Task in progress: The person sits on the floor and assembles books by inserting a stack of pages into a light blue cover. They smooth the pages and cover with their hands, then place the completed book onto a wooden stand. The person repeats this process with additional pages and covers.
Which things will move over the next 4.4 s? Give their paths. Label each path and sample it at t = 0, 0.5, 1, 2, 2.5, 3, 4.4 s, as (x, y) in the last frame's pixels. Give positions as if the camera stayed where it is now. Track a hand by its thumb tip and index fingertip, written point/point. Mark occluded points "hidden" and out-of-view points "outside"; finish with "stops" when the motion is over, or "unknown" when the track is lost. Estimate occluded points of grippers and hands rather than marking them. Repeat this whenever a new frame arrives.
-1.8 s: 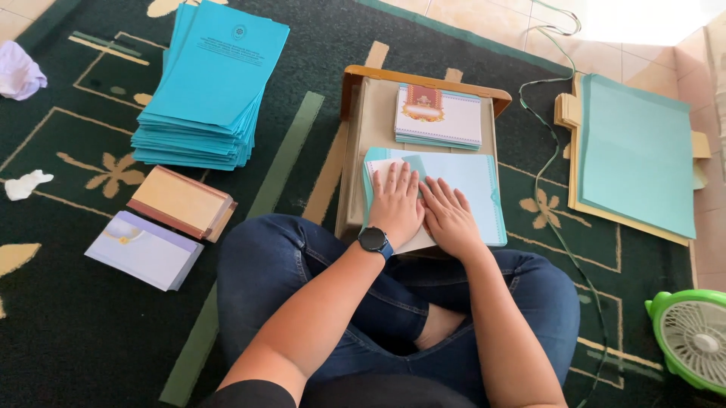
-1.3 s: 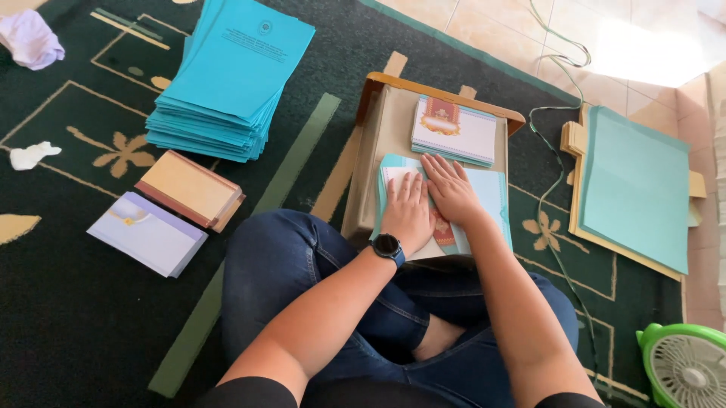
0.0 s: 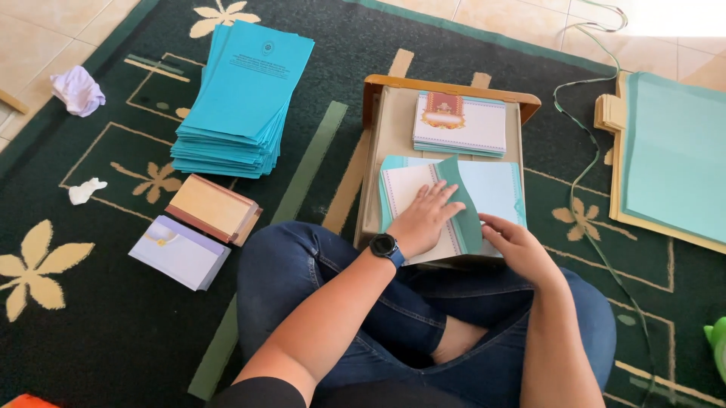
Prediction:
left hand: (441, 214)/(459, 208) (443, 215)/(461, 214) (448, 212)/(453, 216) (433, 202)/(433, 182) (429, 201)/(425, 176) (425, 197)/(420, 173) (419, 196)/(414, 170)
right hand: (481, 230)/(476, 215) (485, 219)/(479, 206) (452, 224)/(455, 216) (447, 212)/(460, 180) (448, 218)/(438, 191) (427, 189)/(427, 164) (430, 202)/(437, 176)

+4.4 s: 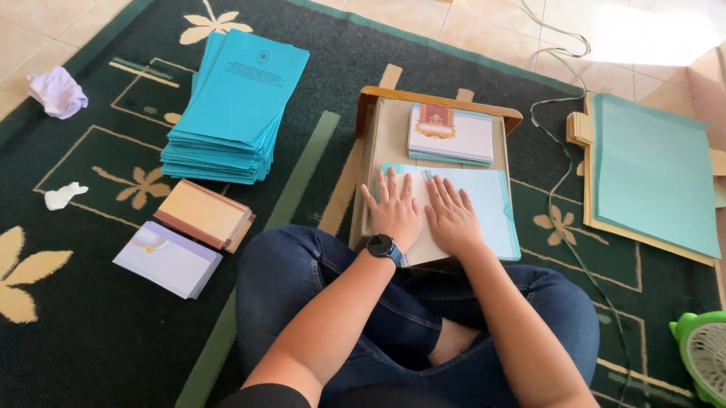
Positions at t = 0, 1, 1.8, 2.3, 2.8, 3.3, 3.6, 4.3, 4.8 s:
white and teal folding card with red ornament: (417, 216) (420, 203) (456, 175) (483, 134) (451, 131) stops
white and teal folding card with red ornament: (479, 199) (479, 199) (479, 199) (479, 199) (479, 199) (442, 206) (449, 204) (460, 195) (445, 201)
left hand: (414, 200)/(408, 176) (444, 235)/(437, 239) (414, 174)/(424, 168) (432, 198)/(435, 180) (441, 222)/(442, 203) (456, 240)/(459, 222) (462, 254)/(456, 216) (449, 202)/(458, 207) (443, 211)/(442, 198)
right hand: (424, 206)/(429, 182) (480, 213)/(477, 193) (483, 208)/(484, 205) (515, 175)/(513, 169) (516, 179)/(522, 174) (496, 226)/(517, 219) (502, 223)/(516, 218) (458, 239)/(454, 202) (487, 219)/(484, 202)

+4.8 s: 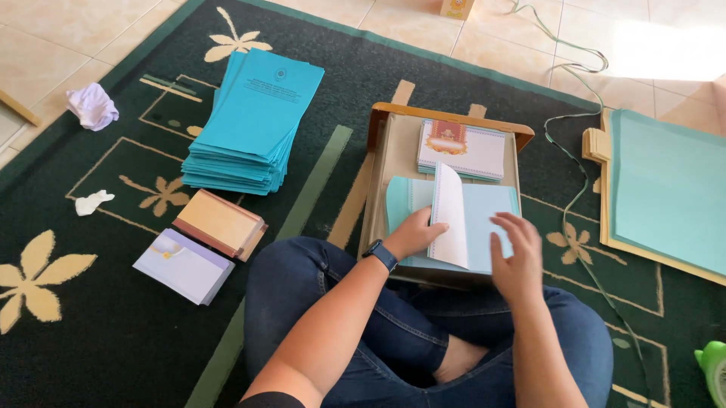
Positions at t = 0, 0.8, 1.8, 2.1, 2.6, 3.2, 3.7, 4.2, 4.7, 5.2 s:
white and teal folding card with red ornament: (447, 218) (420, 223) (427, 224) (431, 223) (443, 221) (417, 222) (413, 222) (439, 219) (441, 218) (431, 217)
left hand: (450, 227)/(450, 214) (446, 231)/(442, 206) (441, 226)/(438, 203) stops
right hand: (494, 236)/(491, 219) (460, 241)/(450, 220) (446, 214)/(453, 190) (454, 247)/(454, 223) (458, 271)/(456, 273) (437, 200)/(447, 178) (461, 241)/(474, 226) (473, 230)/(483, 221) (482, 231)/(476, 219) (467, 235)/(474, 221)

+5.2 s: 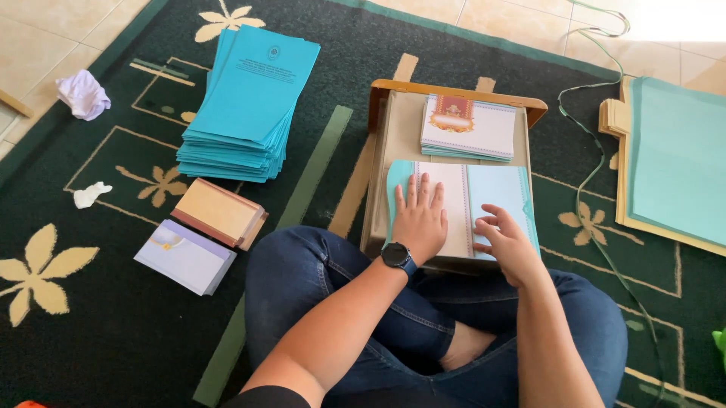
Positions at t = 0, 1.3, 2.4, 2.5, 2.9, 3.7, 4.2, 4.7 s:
white and teal folding card with red ornament: (436, 210) (481, 187) (433, 216) (433, 216) (434, 218) (432, 219) (439, 217) (442, 215)
left hand: (444, 211)/(441, 185) (450, 200)/(442, 199) (446, 214)/(446, 190) (445, 215)/(444, 190) (444, 214)/(440, 186) (439, 215)/(438, 186) (456, 224)/(466, 215) (449, 226)/(469, 226)
right hand: (476, 221)/(484, 205) (533, 208)/(589, 177) (464, 238)/(449, 209) (462, 229)/(447, 197) (467, 227)/(447, 196) (467, 238)/(449, 206) (500, 232)/(487, 218) (496, 231)/(488, 220)

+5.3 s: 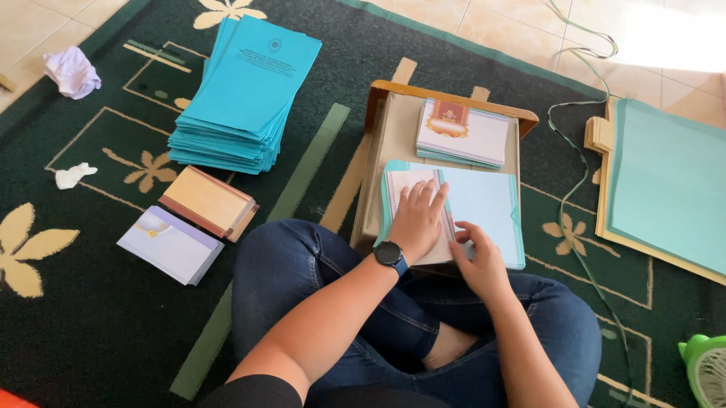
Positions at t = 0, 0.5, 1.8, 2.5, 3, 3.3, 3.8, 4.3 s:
white and teal folding card with red ornament: (420, 216) (425, 217) (424, 214) (458, 189) (478, 159) (468, 131) stops
white and teal folding card with red ornament: (474, 206) (474, 206) (474, 206) (474, 206) (474, 206) (474, 206) (434, 200) (489, 233)
left hand: (436, 215)/(447, 186) (431, 209)/(426, 185) (436, 258)/(427, 216) (434, 184)/(446, 188) (422, 194)/(417, 165) (443, 222)/(440, 195) (461, 243)/(471, 225) (467, 251)/(467, 217)
right hand: (451, 245)/(456, 225) (433, 204)/(432, 179) (436, 196)/(433, 175) (479, 206)/(484, 185) (510, 188)/(520, 171) (504, 147)/(517, 135) (515, 227)/(526, 221) (520, 224)/(521, 223)

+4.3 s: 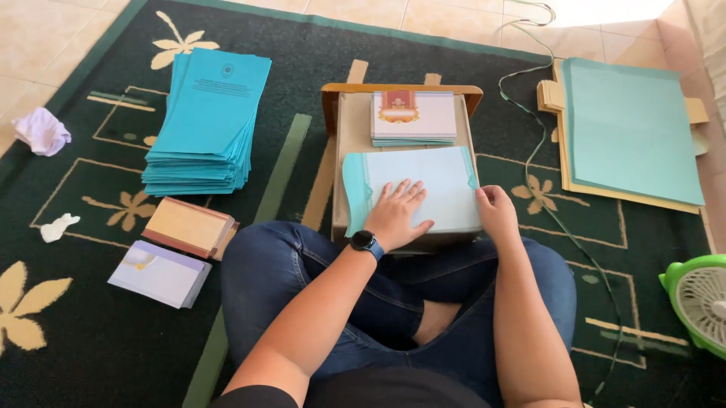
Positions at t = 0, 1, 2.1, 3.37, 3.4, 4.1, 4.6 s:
white and teal folding card with red ornament: (413, 192) (439, 163) (390, 183) (360, 201) (360, 201) (348, 197) (373, 187)
left hand: (431, 223)/(427, 192) (416, 169)/(406, 174) (403, 191)/(397, 167) (391, 191)/(386, 169) (390, 191)/(386, 169) (390, 190)/(383, 168) (406, 186)/(417, 177)
right hand: (478, 190)/(481, 189) (447, 210)/(422, 189) (422, 203)/(419, 196) (396, 185)/(405, 162) (396, 187)/(406, 165) (407, 199)/(423, 188) (432, 198)/(430, 189)

